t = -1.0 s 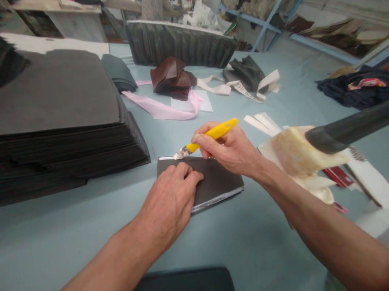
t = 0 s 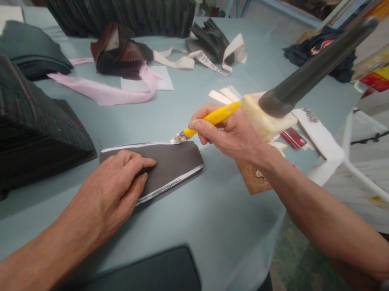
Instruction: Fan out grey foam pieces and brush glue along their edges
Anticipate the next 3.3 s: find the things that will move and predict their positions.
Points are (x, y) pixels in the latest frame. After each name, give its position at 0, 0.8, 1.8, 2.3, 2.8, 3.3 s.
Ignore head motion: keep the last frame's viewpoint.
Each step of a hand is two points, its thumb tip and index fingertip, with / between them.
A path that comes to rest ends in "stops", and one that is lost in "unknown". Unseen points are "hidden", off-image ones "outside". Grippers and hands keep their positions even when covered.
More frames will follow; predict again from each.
yellow-handled glue brush: (207, 122) (263, 133) (241, 193) (220, 184) (259, 186) (274, 188)
left hand: (145, 174)/(155, 169) (153, 180)/(155, 165) (156, 200)/(153, 165) (153, 200)/(155, 161) (152, 193)/(154, 162) (153, 195)/(153, 167)
right hand: (184, 124)/(195, 135) (243, 126)/(237, 140) (242, 201)/(214, 188) (195, 190)/(203, 189) (257, 189)/(230, 185) (282, 182)/(246, 176)

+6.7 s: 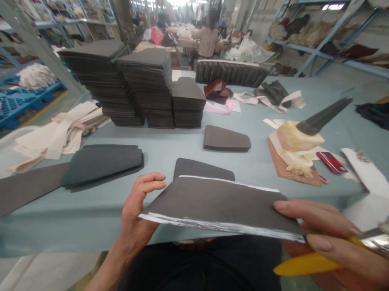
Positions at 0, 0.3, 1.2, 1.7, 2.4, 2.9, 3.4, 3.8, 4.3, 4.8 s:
yellow-handled glue brush: hidden (297, 195) (251, 172) (251, 176) stops
grey tapered foam piece: (219, 207) (203, 172) (202, 167) (203, 171) (204, 175) stops
left hand: (167, 196)/(164, 188) (173, 180)/(168, 178) (179, 167)/(176, 161) (182, 173)/(180, 169) (186, 177)/(183, 173) (184, 172)/(181, 170) (184, 173)/(183, 172) stops

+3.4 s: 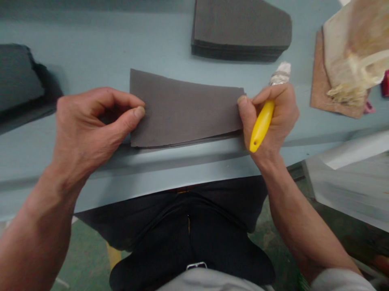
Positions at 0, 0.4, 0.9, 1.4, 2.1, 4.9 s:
yellow-handled glue brush: (269, 107) (269, 108) (268, 108) (269, 109) (267, 110) (255, 105)
right hand: (238, 99)/(248, 103) (240, 101)/(249, 104) (240, 101)/(247, 104) (240, 102)/(248, 104) (237, 103)/(248, 109) (232, 114)/(234, 111)

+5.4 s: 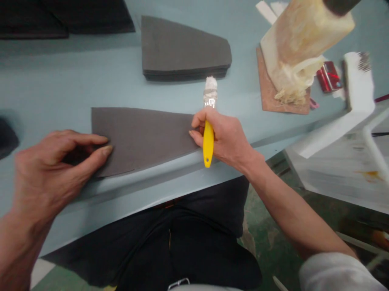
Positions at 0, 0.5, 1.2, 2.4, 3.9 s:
yellow-handled glue brush: (209, 123) (214, 121) (199, 128) (184, 135) (184, 139)
grey tapered foam piece: (145, 140) (146, 139) (140, 140) (136, 141) (145, 135)
left hand: (104, 147)/(104, 143) (106, 148)/(109, 145) (105, 149)/(111, 146) (106, 150)/(110, 146) (157, 146)/(155, 135)
right hand: (193, 134)/(194, 130) (195, 131)/(195, 127) (167, 145)/(188, 130) (164, 149)/(173, 139) (161, 147)/(171, 142)

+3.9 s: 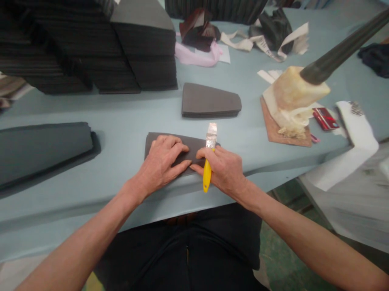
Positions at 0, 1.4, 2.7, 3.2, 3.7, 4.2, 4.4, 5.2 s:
yellow-handled glue brush: (209, 158) (197, 159) (202, 158) (200, 157) (197, 156) (195, 158) (198, 158) (198, 161)
left hand: (189, 161)/(186, 153) (181, 162)/(183, 141) (181, 163)/(172, 137) (178, 161)/(169, 136) (180, 159)/(177, 141) (186, 157)/(188, 141) (188, 157)/(189, 140) (189, 156)/(190, 140)
right hand: (191, 162)/(198, 159) (185, 159)/(183, 161) (192, 160)/(191, 154) (191, 160)/(190, 153) (187, 159)/(187, 151) (195, 157)/(187, 151) (196, 158)/(188, 151) (198, 160)/(189, 155)

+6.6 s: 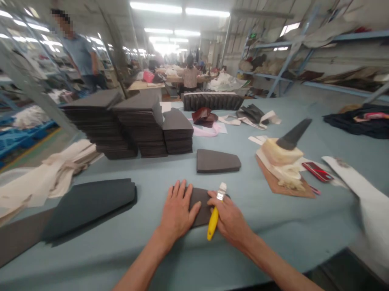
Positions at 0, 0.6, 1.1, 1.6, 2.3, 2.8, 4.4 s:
yellow-handled glue brush: (216, 211) (202, 202) (214, 206) (215, 206) (216, 206) (217, 207) (151, 176)
dark grey-green tapered piece: (92, 205) (92, 205) (92, 205) (92, 205) (92, 205) (93, 191) (133, 205)
left hand: (198, 202)/(192, 186) (194, 199)/(192, 185) (194, 199)/(191, 185) (180, 201)/(178, 186) (112, 208)/(104, 197) (96, 198)/(92, 202) unknown
right hand: (218, 211)/(209, 208) (203, 203)/(192, 197) (211, 206)/(206, 200) (210, 205)/(206, 202) (211, 206)/(208, 203) (211, 207)/(207, 202) (121, 179)/(134, 176)

